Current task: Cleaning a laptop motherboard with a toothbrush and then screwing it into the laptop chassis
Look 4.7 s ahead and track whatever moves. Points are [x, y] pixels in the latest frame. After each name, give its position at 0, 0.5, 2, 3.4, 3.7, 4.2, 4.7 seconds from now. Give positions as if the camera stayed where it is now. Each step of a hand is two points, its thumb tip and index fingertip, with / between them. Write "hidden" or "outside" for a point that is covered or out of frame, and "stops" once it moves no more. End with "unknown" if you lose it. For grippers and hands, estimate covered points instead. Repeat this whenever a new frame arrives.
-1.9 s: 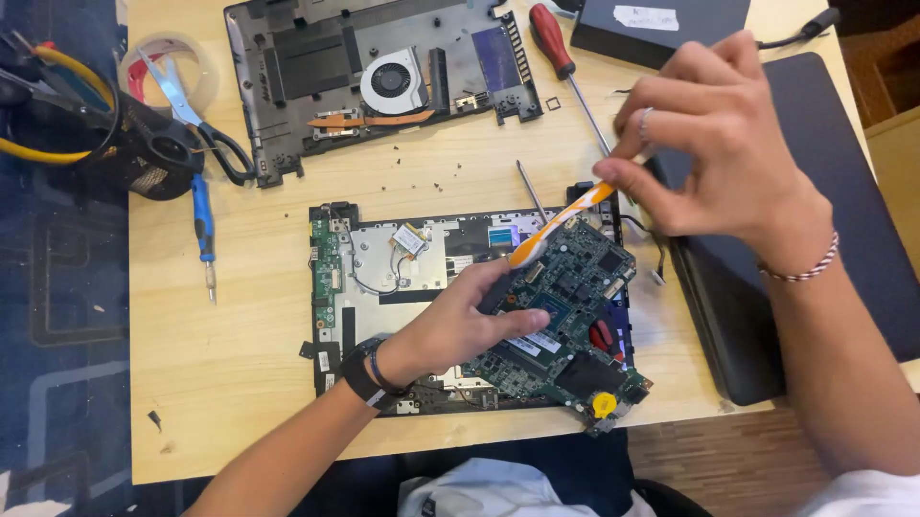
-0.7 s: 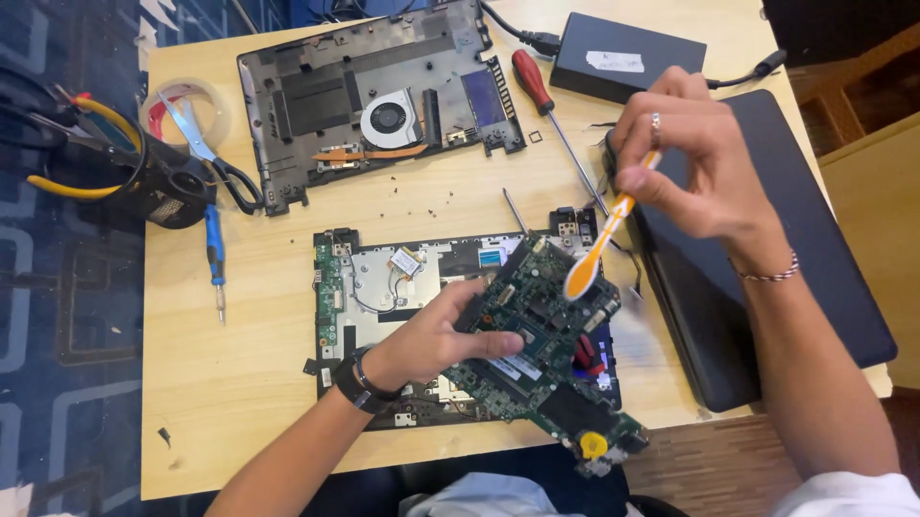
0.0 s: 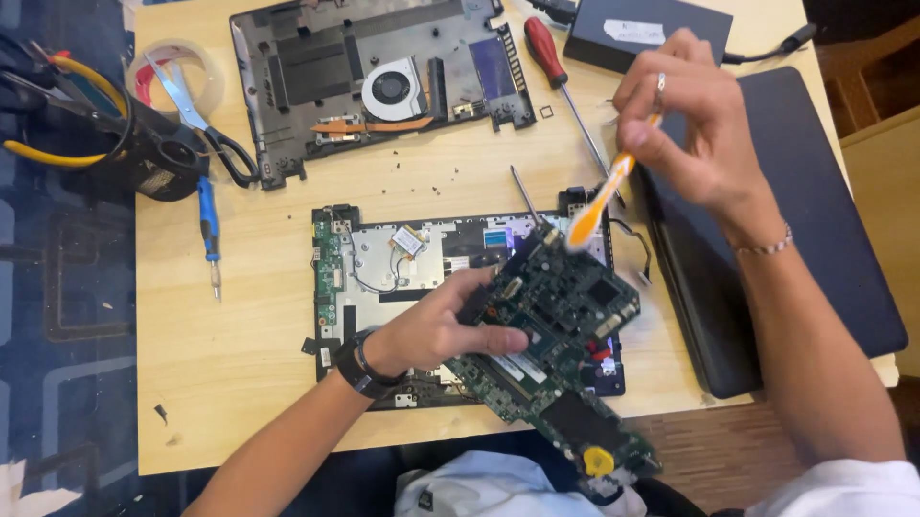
green laptop motherboard: [553, 352] [535, 301] [431, 149] [460, 179] [455, 173] [464, 174] [462, 171]
orange and white toothbrush: [618, 172] [677, 84] [553, 182] [546, 190] [533, 195] [561, 171] [552, 178]
left hand: [523, 342]/[544, 314] [503, 293]/[515, 239] [406, 184]/[412, 182] [443, 207]/[403, 256] [430, 207]/[416, 198] [439, 201]/[445, 203] [436, 197]/[446, 171]
right hand: [622, 127]/[627, 150] [701, 44]/[694, 90] [548, 190]/[589, 165] [533, 207]/[594, 161] [518, 207]/[579, 165] [551, 179]/[624, 129] [547, 198]/[610, 134]

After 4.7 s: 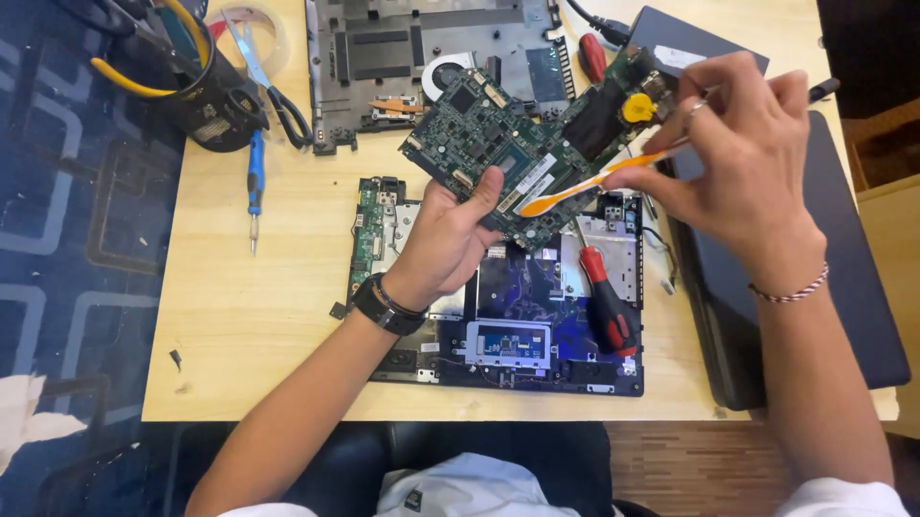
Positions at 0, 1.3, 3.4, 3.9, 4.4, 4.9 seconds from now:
orange and white toothbrush: [607, 174] [603, 173] hidden [614, 166] [597, 187] [632, 216]
left hand: [498, 175]/[508, 154] [491, 170]/[446, 197] [480, 162]/[471, 157] [484, 156]/[461, 151] [481, 159]/[446, 152] [481, 153]/[454, 157]

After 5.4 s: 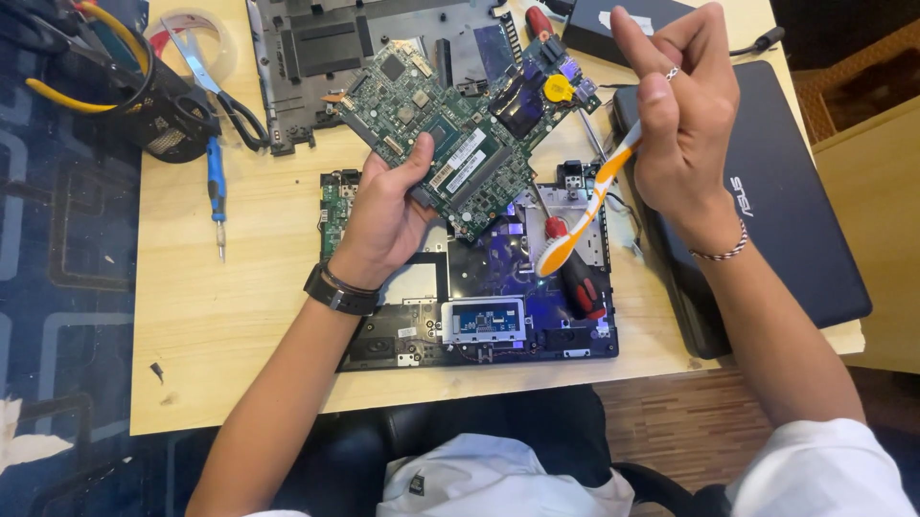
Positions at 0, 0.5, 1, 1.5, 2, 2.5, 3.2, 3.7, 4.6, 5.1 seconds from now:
green laptop motherboard: [460, 138] [445, 121] [458, 122] [440, 113] [433, 111] [441, 105] [448, 103] [445, 101] [462, 108] [460, 105]
orange and white toothbrush: [601, 190] [580, 173] [590, 180] [586, 129] [535, 146] [551, 136] [541, 143] [554, 135] [530, 148] [551, 139]
left hand: [431, 141]/[404, 141] [414, 131]/[441, 134] [322, 113]/[411, 86] [318, 109]/[370, 59] [323, 115]/[365, 76] [340, 118]/[367, 76] [346, 118]/[376, 78] [344, 119]/[373, 78] [362, 125]/[395, 86] [361, 122]/[388, 80]
right hand: [663, 76]/[621, 17] [585, 76]/[585, 44] [540, 133]/[537, 142] [613, 92]/[587, 126] [525, 147]/[602, 112] [544, 144]/[613, 89] [537, 161]/[604, 93] [546, 151]/[621, 87] [517, 170]/[581, 110] [542, 162]/[610, 95]

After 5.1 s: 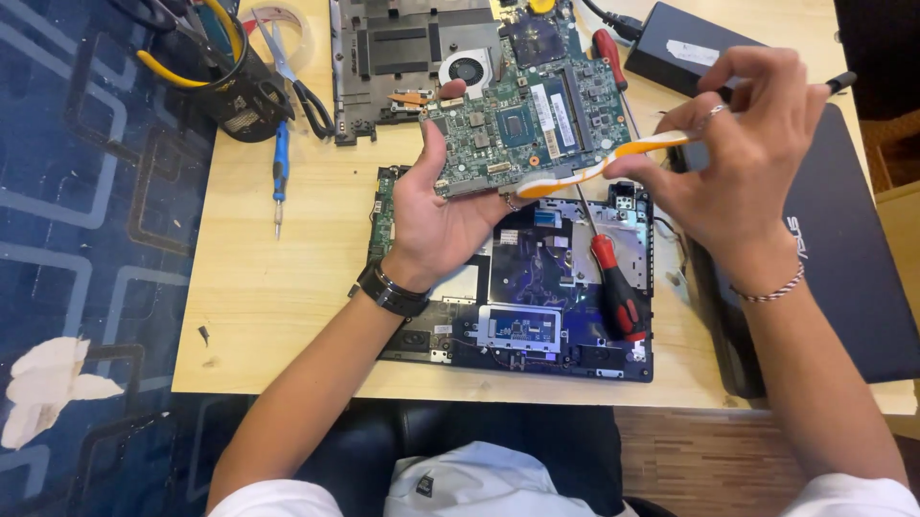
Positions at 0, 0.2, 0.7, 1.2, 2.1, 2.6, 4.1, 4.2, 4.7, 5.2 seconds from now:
green laptop motherboard: [529, 115] [537, 119] [536, 117] [522, 109] [541, 120] [542, 124] [555, 124] [537, 116] [520, 106] [528, 115]
orange and white toothbrush: [614, 157] [588, 169] [620, 159] [616, 152] [561, 179] [571, 179] [578, 177] [617, 150] [687, 100] [686, 129]
left hand: [433, 121]/[464, 84] [442, 122]/[511, 104] [440, 124]/[474, 92] [430, 119]/[504, 108] [447, 129]/[524, 122] [451, 134]/[481, 97] [463, 135]/[549, 130] [448, 127]/[525, 109] [406, 119]/[461, 86] [425, 110]/[472, 93]
right hand: [603, 177]/[678, 120] [577, 187]/[642, 135] [605, 177]/[684, 121] [600, 171]/[688, 118] [550, 190]/[617, 149] [559, 195]/[629, 145] [561, 197]/[632, 145] [607, 141]/[692, 112] [701, 96]/[729, 109] [693, 132]/[729, 106]

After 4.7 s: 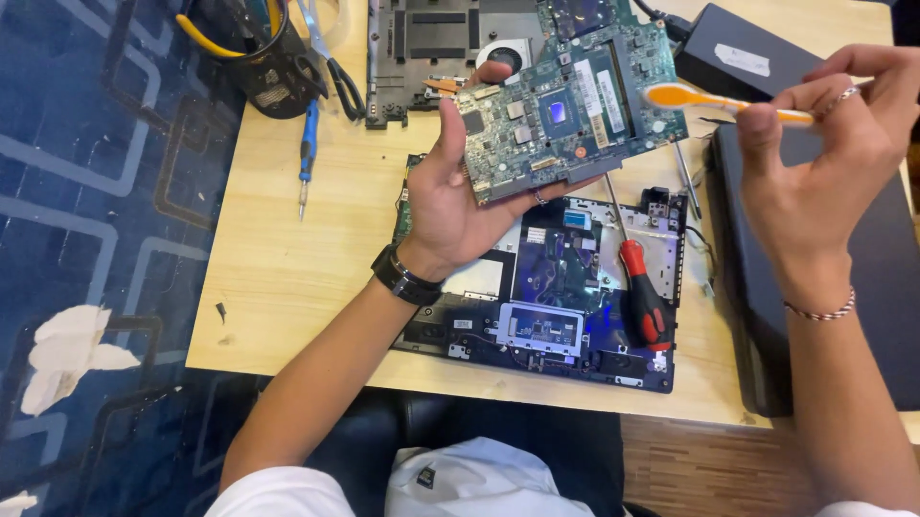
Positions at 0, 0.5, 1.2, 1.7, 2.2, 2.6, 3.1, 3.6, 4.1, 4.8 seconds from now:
green laptop motherboard: [572, 99] [578, 109] [602, 149] [592, 184] [542, 210] [536, 213] stops
orange and white toothbrush: [740, 105] [734, 135] [731, 120] [699, 154] [682, 149] [637, 161] [586, 192] [604, 174] [595, 175] [583, 188]
left hand: [453, 104]/[512, 74] [471, 96]/[521, 81] [518, 112]/[557, 114] [531, 130]/[561, 139] [516, 147]/[533, 143] [516, 154]/[528, 155] stops
right hand: [759, 101]/[782, 118] [743, 139]/[780, 114] [731, 123]/[796, 97] [690, 160]/[754, 125] [680, 153]/[730, 124] [629, 169]/[683, 131] [574, 207]/[618, 171] [598, 181]/[641, 146] [585, 184]/[637, 150] [575, 201]/[624, 159]

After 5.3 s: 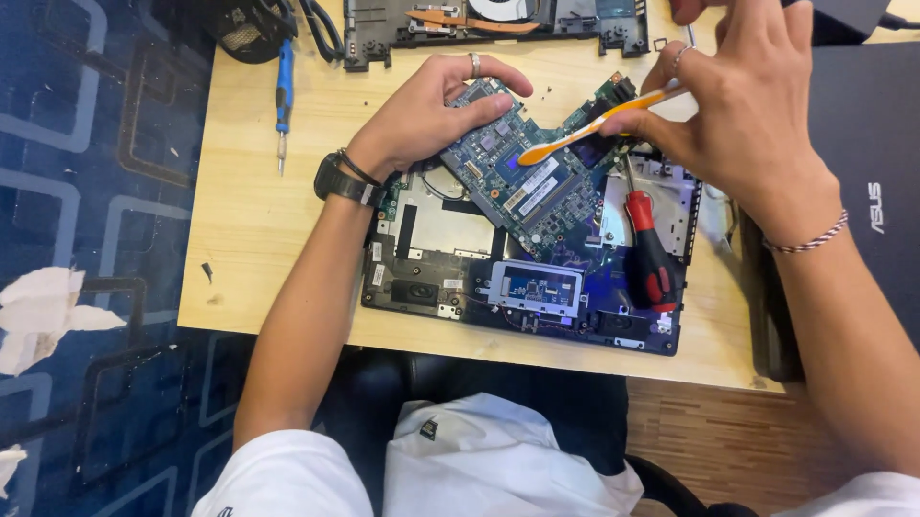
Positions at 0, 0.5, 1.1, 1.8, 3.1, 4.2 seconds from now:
orange and white toothbrush: [604, 121] [578, 122] [567, 146] [627, 146] [659, 138] [664, 141]
right hand: [592, 127]/[658, 83] [570, 129]/[630, 81] [558, 160]/[609, 104] [622, 162]/[671, 111] [670, 136]/[700, 115] [673, 141]/[708, 114]

